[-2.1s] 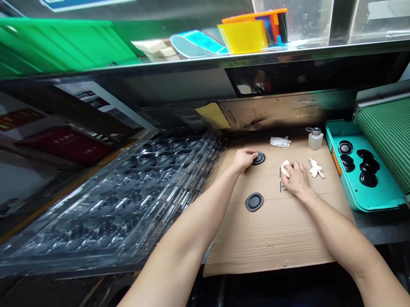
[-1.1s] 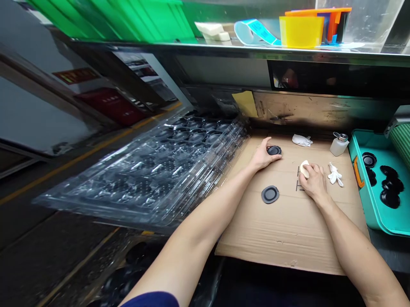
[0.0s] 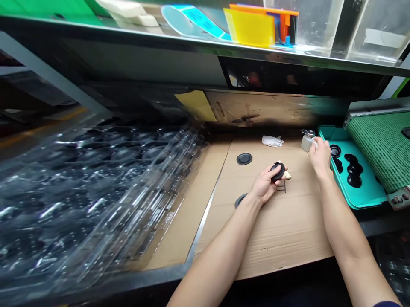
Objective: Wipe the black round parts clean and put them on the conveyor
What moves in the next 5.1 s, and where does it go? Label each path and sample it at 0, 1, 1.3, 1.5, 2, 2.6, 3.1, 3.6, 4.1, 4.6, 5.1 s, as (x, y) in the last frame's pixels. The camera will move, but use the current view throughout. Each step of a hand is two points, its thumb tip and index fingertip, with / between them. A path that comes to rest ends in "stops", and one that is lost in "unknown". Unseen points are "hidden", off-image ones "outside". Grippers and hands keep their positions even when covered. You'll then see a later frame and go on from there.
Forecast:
black round part: (277, 171) (273, 170) (273, 174) (272, 170) (271, 170) (271, 170) (274, 172) (272, 170) (269, 170) stops
cream wiping sponge: (286, 174) (286, 174) (286, 174) (286, 174) (286, 174) (286, 174) (286, 174) (286, 174) (286, 174) (286, 174) (275, 162)
small white rag: (315, 145) (282, 167) (279, 172) (277, 173) (277, 173) (278, 171) (281, 170) (292, 161) (307, 160) (304, 163) (310, 171)
left hand: (282, 166)/(281, 165) (266, 164)/(274, 161) (268, 166)/(277, 165) (269, 167)/(278, 163) (270, 168)/(277, 162) (271, 168)/(278, 163) (272, 168)/(278, 163) (264, 165)/(273, 161) (259, 166)/(271, 160) (259, 164)/(274, 160) (256, 159)/(273, 157)
right hand: (314, 145)/(313, 140) (281, 162)/(281, 165) (276, 169)/(276, 170) (275, 169)/(274, 170) (275, 169)/(274, 170) (276, 169)/(274, 169) (275, 170)/(273, 170) (289, 159)/(287, 160) (306, 159)/(306, 159) (304, 163)/(305, 161) (279, 171)/(279, 163)

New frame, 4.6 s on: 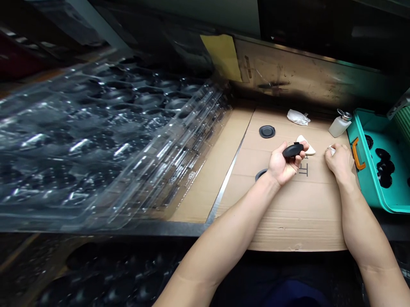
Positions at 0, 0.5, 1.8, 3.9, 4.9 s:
black round part: hidden hidden hidden (400, 131) (290, 149)
cream wiping sponge: (306, 146) (304, 143) (328, 142) hidden (304, 137)
small white rag: (331, 151) (335, 160) stops
left hand: (286, 142)/(304, 140) (285, 135)/(304, 137) (287, 140)/(297, 139) outside/(399, 119) (288, 140)/(296, 140)
right hand: (331, 151)/(331, 149) (304, 153)/(303, 145) (311, 148)/(309, 145) unknown

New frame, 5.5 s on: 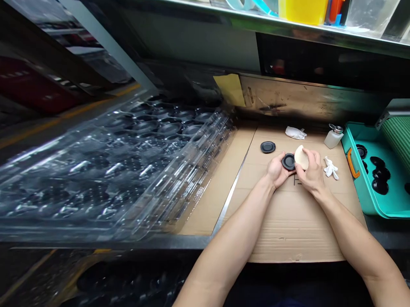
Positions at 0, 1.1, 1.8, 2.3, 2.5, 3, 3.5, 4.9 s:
cream wiping sponge: (300, 157) (300, 168) (294, 158) (309, 156) (307, 157) (307, 158) (307, 155) (303, 163)
left hand: (285, 152)/(295, 153) (290, 155)/(298, 156) (288, 156)/(299, 156) (282, 154)/(293, 152) (283, 155)/(293, 148) (281, 152)/(296, 151) (274, 152)/(298, 157) (294, 163)/(290, 162)
right hand: (299, 162)/(302, 148) (300, 164)/(299, 165) (294, 160)/(300, 151) (313, 152)/(315, 149) (309, 155)/(312, 152) (308, 155)/(310, 154) (307, 154)/(311, 153) (298, 165)/(302, 159)

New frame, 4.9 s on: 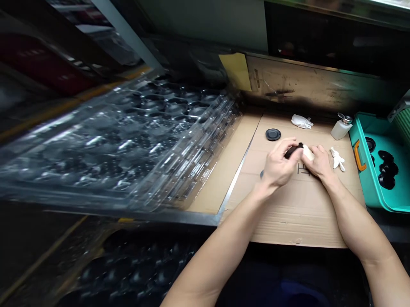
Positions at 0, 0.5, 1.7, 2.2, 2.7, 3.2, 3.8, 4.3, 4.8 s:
black round part: (293, 151) (272, 176) hidden hidden (259, 168) stops
black round part: hidden hidden outside outside (368, 133) (302, 147) (298, 149) stops
cream wiping sponge: (307, 153) (306, 153) hidden hidden hidden (318, 145) (303, 148) stops
left hand: (299, 151)/(295, 149) (271, 164)/(265, 170) (340, 155)/(340, 142) outside (364, 137)/(359, 126) (303, 143)/(300, 146) (298, 142)/(308, 139) stops

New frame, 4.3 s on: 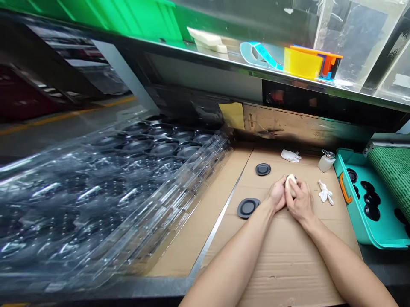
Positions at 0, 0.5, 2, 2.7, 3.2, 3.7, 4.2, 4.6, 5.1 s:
cream wiping sponge: (290, 183) (294, 182) (300, 191) (301, 187) (301, 179) (303, 180) (308, 180) (312, 183) (296, 187)
right hand: (289, 187)/(290, 177) (290, 188)/(291, 177) (292, 191)/(295, 182) (297, 181)/(296, 180) (294, 180)/(295, 175) (294, 181)/(296, 177) (301, 178)/(303, 175) (310, 175)/(310, 176) (293, 185)/(295, 175)

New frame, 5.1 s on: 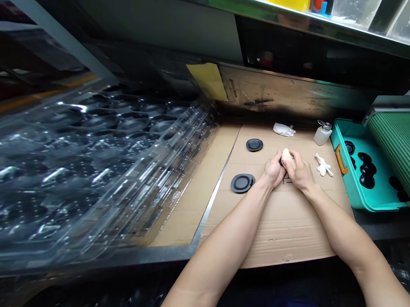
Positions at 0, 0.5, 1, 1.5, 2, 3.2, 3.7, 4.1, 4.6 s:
black round part: (282, 160) (281, 155) (276, 157) (286, 165) (288, 169) (290, 172) (289, 171) (278, 160) (278, 159)
cream wiping sponge: (286, 157) (300, 153) (295, 158) (295, 158) (295, 158) (295, 158) (295, 158) (295, 158) (288, 161)
small white rag: (324, 166) (324, 166) (316, 155) (292, 160) hidden (296, 166) (298, 166) (319, 156) (325, 166)
left hand: (280, 149)/(289, 150) (274, 146)/(281, 146) (269, 150)/(282, 149) (282, 149)/(290, 162) (290, 153)/(289, 171) (292, 158)/(293, 179) (288, 155)/(293, 170) (275, 154)/(287, 154) (273, 154)/(286, 154)
right hand: (287, 158)/(289, 149) (295, 155)/(298, 149) (317, 157)/(316, 157) (292, 161)/(289, 159) (291, 162)/(292, 166) (293, 167)/(294, 171) (295, 165)/(295, 168) (320, 157)/(321, 152) (292, 164)/(294, 156)

